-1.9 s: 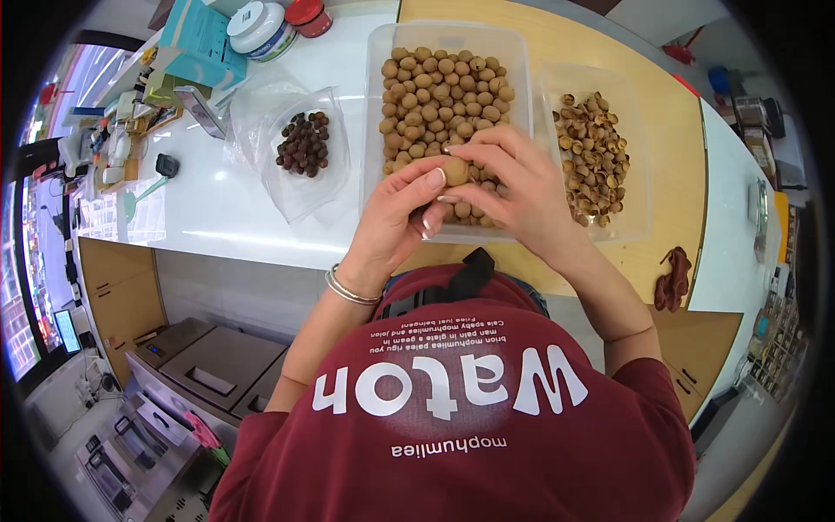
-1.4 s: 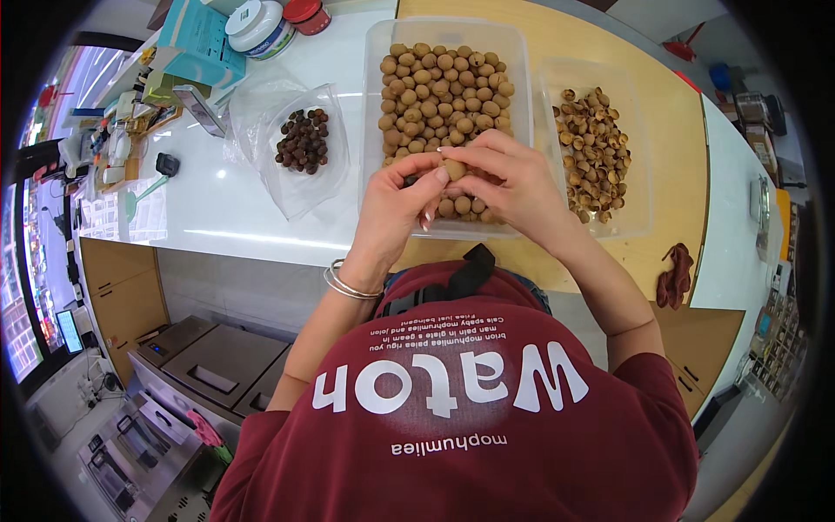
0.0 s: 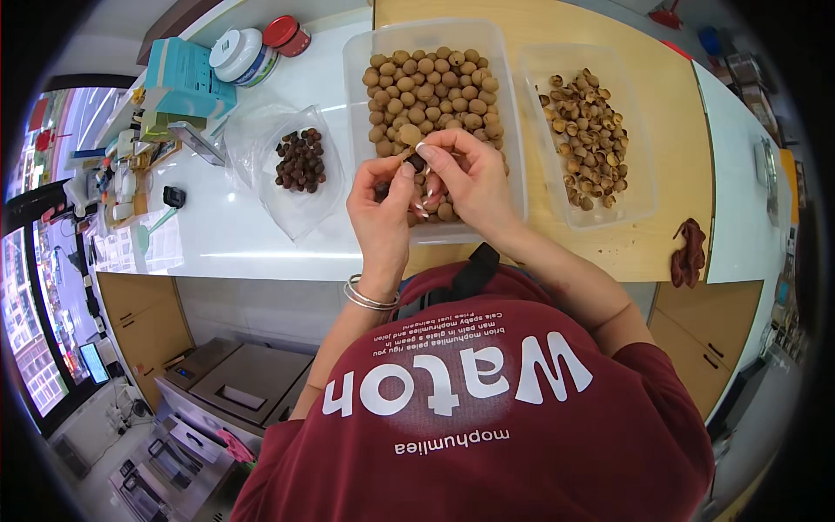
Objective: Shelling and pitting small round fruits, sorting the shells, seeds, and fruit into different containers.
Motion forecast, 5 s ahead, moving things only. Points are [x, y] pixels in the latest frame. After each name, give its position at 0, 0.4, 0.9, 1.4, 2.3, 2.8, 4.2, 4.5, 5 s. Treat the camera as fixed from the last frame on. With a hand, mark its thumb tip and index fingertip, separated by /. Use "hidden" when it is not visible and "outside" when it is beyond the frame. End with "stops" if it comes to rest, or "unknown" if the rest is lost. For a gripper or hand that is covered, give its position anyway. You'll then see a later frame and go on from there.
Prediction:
handful of dark shelled longans: hidden hidden hidden [411, 204] [369, 187] [387, 213] [415, 202] [424, 195] [375, 193]
left hand: [411, 169]/[406, 166] [403, 165]/[402, 157] [397, 161]/[399, 149] [401, 164]/[418, 155] [359, 156]/[382, 147] [378, 173]/[398, 164] [415, 165]/[436, 165] [411, 156]/[441, 162] [357, 155]/[373, 133]
right hand: [426, 150]/[421, 154] [436, 130]/[427, 133] [425, 171]/[423, 151] [434, 174]/[437, 152] [568, 118]/[569, 94] [467, 167]/[453, 158] [448, 182]/[429, 158] [454, 173]/[449, 153] [476, 168]/[467, 156]

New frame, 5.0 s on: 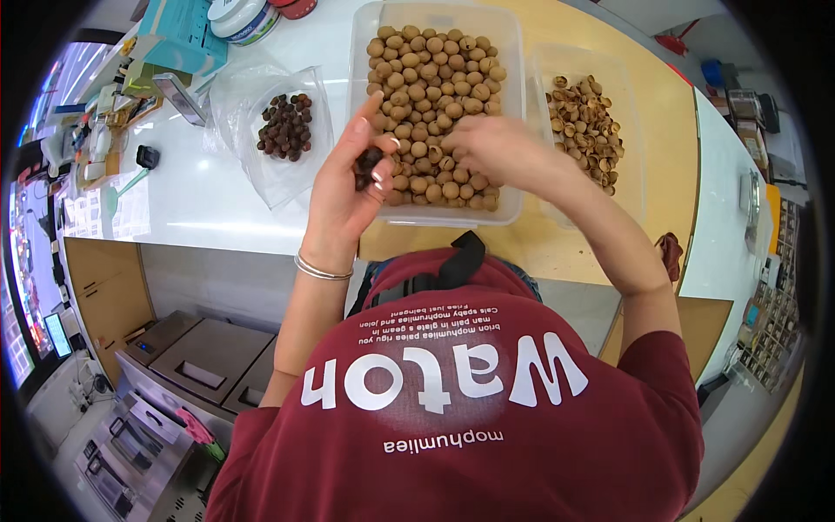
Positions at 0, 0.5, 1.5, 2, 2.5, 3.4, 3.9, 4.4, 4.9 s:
tan dried longan: hidden hidden hidden [414, 97] [433, 144] [426, 135] stops
handful of dark shelled longans: [367, 166] [330, 172] [340, 167] [362, 177] [401, 184] [404, 180] [406, 171] [412, 166] [420, 161]
left hand: [356, 123]/[373, 104] [315, 129]/[346, 115] [324, 125]/[352, 112] [353, 135]/[380, 128] [412, 143]/[426, 145] [406, 143]/[419, 131] [405, 136]/[422, 131] [405, 131]/[423, 131] [413, 124]/[432, 120]
right hand: [472, 154]/[463, 141] [589, 107]/[592, 94] [522, 98]/[516, 72] [423, 109]/[403, 88] [440, 160]/[432, 133] [447, 140]/[435, 125] [453, 155]/[441, 145] [442, 148]/[437, 122] [461, 163]/[439, 140]

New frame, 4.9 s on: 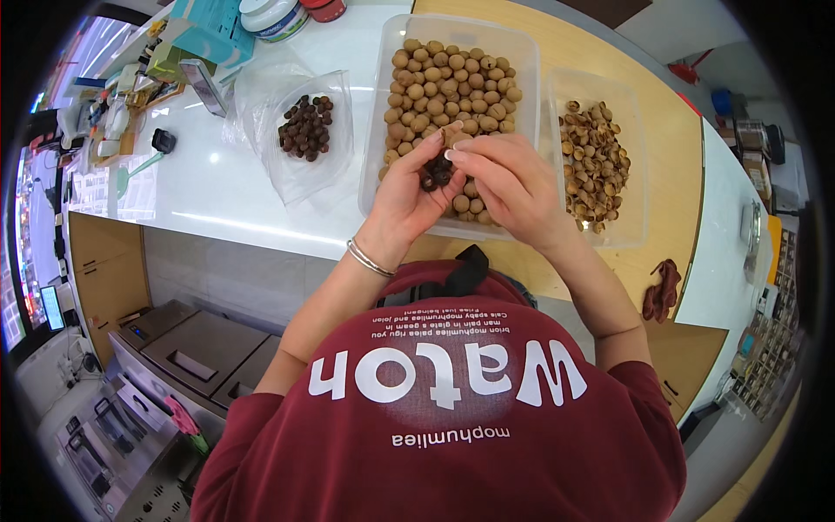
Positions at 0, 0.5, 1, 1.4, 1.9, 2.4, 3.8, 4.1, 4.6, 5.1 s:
tan dried longan: hidden hidden hidden hidden hidden hidden hidden [444, 163] [457, 177] [457, 159]
handful of dark shelled longans: [434, 172] [432, 173] [430, 180] [428, 174] [420, 172] [430, 178] [362, 184] [404, 200] [428, 210] [421, 191]
left hand: [431, 135]/[449, 133] [429, 142]/[445, 138] [436, 150]/[446, 148] [426, 134]/[440, 142] [416, 132]/[425, 143] [428, 143]/[442, 146] [337, 145]/[367, 133] [401, 157]/[419, 155] [440, 174]/[449, 167] [427, 159]/[440, 155]
right hand: [475, 176]/[457, 152] [468, 180]/[447, 156] [458, 180]/[452, 142] [455, 150]/[451, 136] [442, 173]/[441, 144] [466, 158]/[452, 144] [441, 163]/[439, 151] [460, 179]/[454, 152] [455, 194]/[454, 165] [468, 174]/[462, 145]

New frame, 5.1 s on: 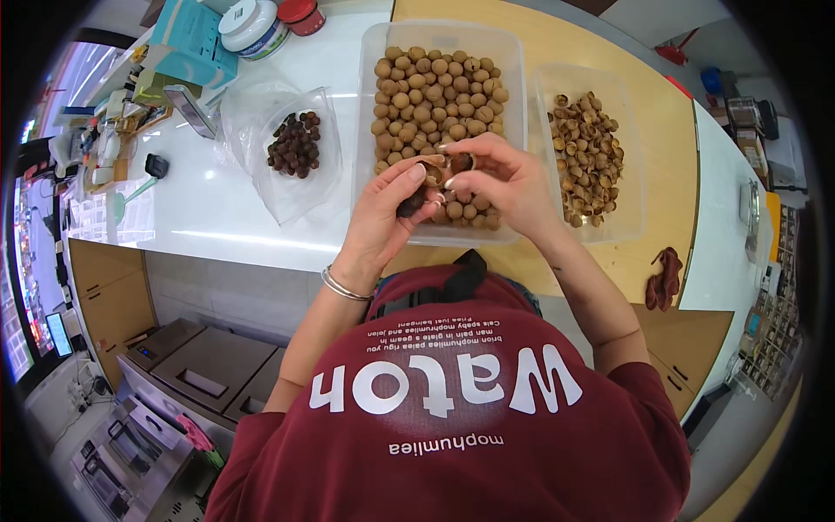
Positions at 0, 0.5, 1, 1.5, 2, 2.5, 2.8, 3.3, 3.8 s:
handful of dark shelled longans: [411, 202] [430, 190] [433, 193] [427, 191] [288, 166] hidden hidden hidden hidden
left hand: [415, 169]/[428, 164] [422, 150]/[440, 156] [434, 158]/[447, 160] [427, 167]/[446, 152] [270, 152]/[275, 142] [299, 150]/[300, 131] [336, 134]/[343, 113] [420, 167]/[428, 158] [417, 176]/[419, 155]
right hand: [456, 181]/[449, 153] [460, 201]/[446, 169] [462, 182]/[451, 156] [482, 174]/[475, 147] [479, 213]/[477, 212] [607, 159]/[605, 127] [432, 156]/[429, 144] [439, 177]/[441, 146] [438, 186]/[429, 151]

